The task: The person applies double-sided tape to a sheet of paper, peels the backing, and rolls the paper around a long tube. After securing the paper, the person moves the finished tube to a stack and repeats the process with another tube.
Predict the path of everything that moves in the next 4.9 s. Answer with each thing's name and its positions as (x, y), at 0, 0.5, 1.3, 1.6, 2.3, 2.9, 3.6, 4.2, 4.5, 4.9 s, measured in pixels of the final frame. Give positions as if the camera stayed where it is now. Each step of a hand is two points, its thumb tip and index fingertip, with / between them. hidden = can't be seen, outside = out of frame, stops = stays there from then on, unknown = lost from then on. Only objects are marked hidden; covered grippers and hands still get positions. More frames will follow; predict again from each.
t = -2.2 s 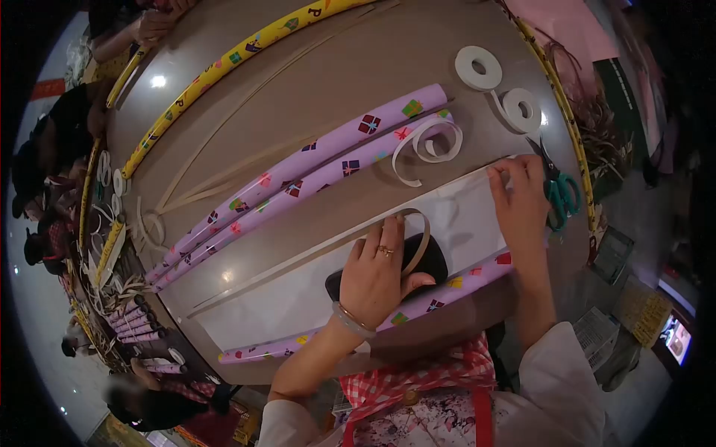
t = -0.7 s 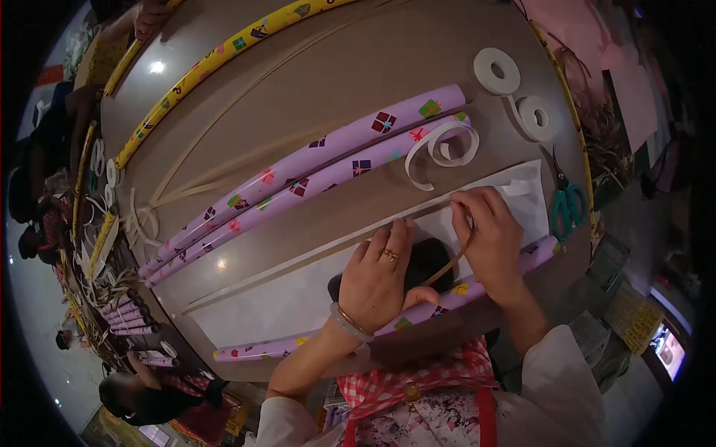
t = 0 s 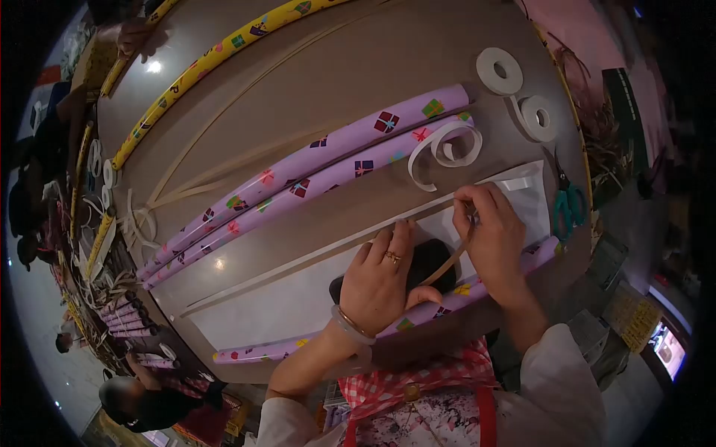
long brown paper strip: (347, 246) (346, 246) (359, 241) (365, 240) (378, 237) (388, 235) (386, 233) (388, 234) (386, 233) (374, 236)
white tape backing strip: (510, 184) (510, 184) (510, 184) (510, 184) (510, 184) (525, 170) (552, 168) stops
left hand: (443, 298)/(409, 226) (446, 287)/(420, 219) (478, 280)/(443, 207) (483, 282)/(448, 210) (484, 272)/(456, 207) (480, 265)/(460, 207) (483, 260)/(463, 205) (481, 258)/(469, 204) (483, 259)/(466, 205) (479, 252)/(483, 213)
right hand: (462, 206)/(464, 197) (462, 206)/(468, 194) (461, 207)/(467, 194) (469, 207)/(478, 193) (520, 194)/(522, 164) (555, 169)/(554, 157) (499, 228)/(508, 213) (486, 220)/(485, 189) (494, 214)/(492, 185) (495, 217)/(490, 184)

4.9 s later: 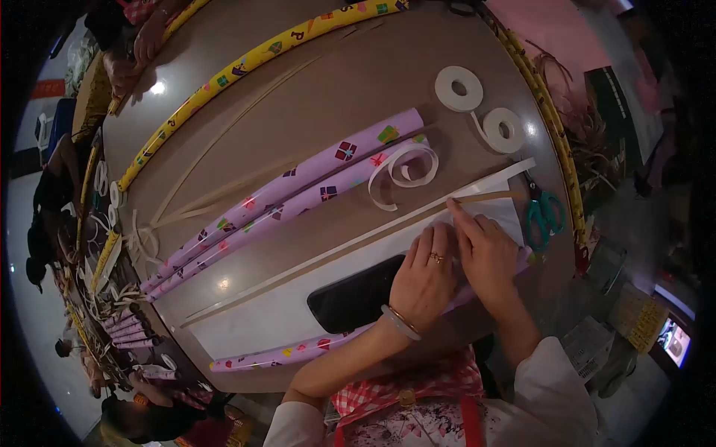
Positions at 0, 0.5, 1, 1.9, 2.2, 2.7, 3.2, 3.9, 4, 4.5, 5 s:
white tape backing strip: (500, 177) (500, 177) (516, 171) (532, 158) (536, 154) (540, 148) (540, 146) (376, 81) stops
left hand: (445, 266)/(445, 228) (448, 251)/(449, 213) (448, 245)/(448, 206) (445, 243)/(454, 207) (449, 241)/(459, 205) stops
right hand: (459, 231)/(450, 200) (468, 228)/(462, 204) (493, 178)/(489, 188) (550, 145)/(544, 156) (557, 138)/(553, 153) (566, 131)/(559, 141) (577, 133)/(571, 138) (495, 157)/(499, 120) (480, 219)/(479, 188) (495, 219)/(496, 191) (533, 221)/(540, 201)

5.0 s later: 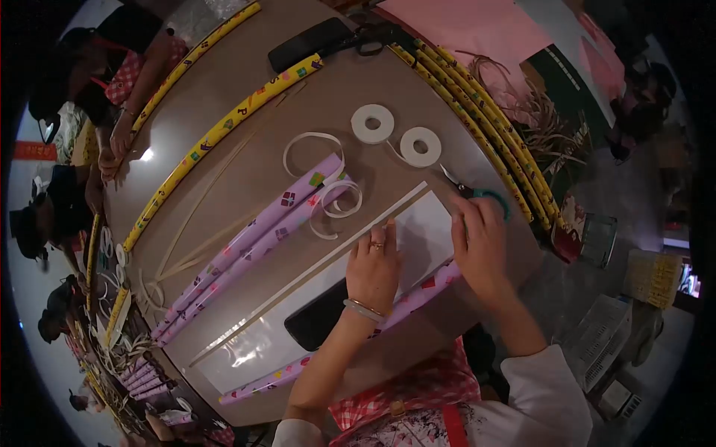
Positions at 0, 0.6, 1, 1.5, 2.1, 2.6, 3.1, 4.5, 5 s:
tube with purple patterned wrapping sheet: (388, 318) (354, 324) (321, 328) stops
black smartphone: (323, 311) (323, 311) (322, 319) (322, 310) (323, 306) (322, 313) (370, 143) (392, 98) (392, 98)
white tape backing strip: (311, 136) (311, 136) (311, 136) (311, 136) (311, 136) (311, 136) (311, 136) (395, 113) hidden
coiled white tape backing strip: (336, 205) (336, 205) (336, 205) (336, 205) (336, 205) (336, 205) (336, 205) (411, 223) hidden
left hand: (396, 254)/(390, 220) (337, 377)/(333, 364) (321, 416)/(308, 410) (256, 360)/(240, 352) (239, 353)/(225, 349) (238, 354)/(223, 349) (236, 354)/(223, 348) (234, 357)/(223, 350) (232, 351)/(225, 351)
right hand: (457, 218)/(456, 199) (409, 351)/(400, 346) (340, 344)/(326, 342) (344, 342)/(310, 329) (354, 324)/(300, 313) (352, 326)/(297, 315) (404, 192)/(396, 119) (440, 192)/(444, 175) (342, 441)/(340, 437)

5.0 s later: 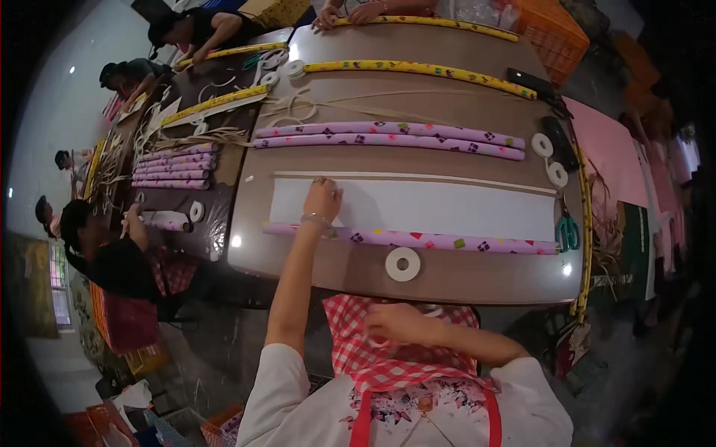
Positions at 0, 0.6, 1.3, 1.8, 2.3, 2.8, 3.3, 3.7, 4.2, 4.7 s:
left hand: (340, 192)/(331, 188) (341, 193)/(334, 188) (320, 177)/(318, 174) (366, 241)/(366, 227) (369, 243)/(367, 224) (371, 242)/(365, 217) (372, 232)/(365, 208) (372, 226)/(366, 202) (373, 220)/(364, 195) (372, 212)/(365, 188)
right hand: (369, 334)/(367, 330) (388, 313)/(386, 307) (485, 256)/(482, 242) (491, 256)/(490, 240) (489, 257)/(488, 239) (487, 252)/(487, 231) (485, 245)/(487, 223) unknown

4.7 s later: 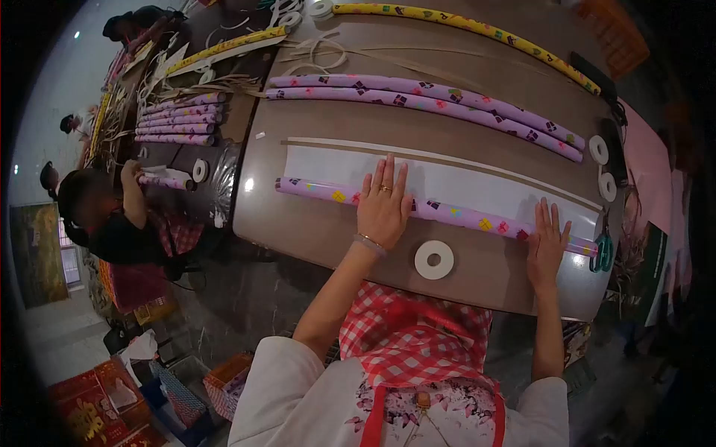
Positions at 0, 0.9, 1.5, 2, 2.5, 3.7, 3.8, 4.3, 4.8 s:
tube with purple patterned wrapping sheet: (445, 213) (443, 205) (454, 204) (466, 203) (462, 200) (459, 196) (459, 195) (456, 191) (451, 189)
left hand: (408, 195)/(402, 164) (411, 178)/(404, 148) unknown
right hand: (531, 230)/(539, 204) (533, 216)/(543, 189) (534, 209)/(543, 184) unknown

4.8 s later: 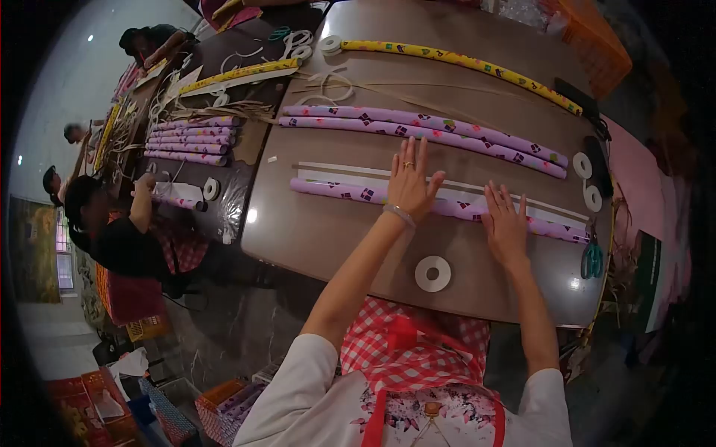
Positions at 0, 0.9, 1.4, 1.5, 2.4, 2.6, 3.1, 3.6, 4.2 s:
tube with purple patterned wrapping sheet: (446, 208) (444, 204) (441, 198) (441, 198) (452, 198) (452, 198) (453, 197) (451, 196) (469, 199)
left hand: (441, 172)/(418, 138) (426, 189)/(419, 160) unknown
right hand: (483, 213)/(488, 187) (485, 207)/(489, 183) (486, 200)/(489, 176) (486, 199)/(488, 175) (477, 219)/(482, 195) stops

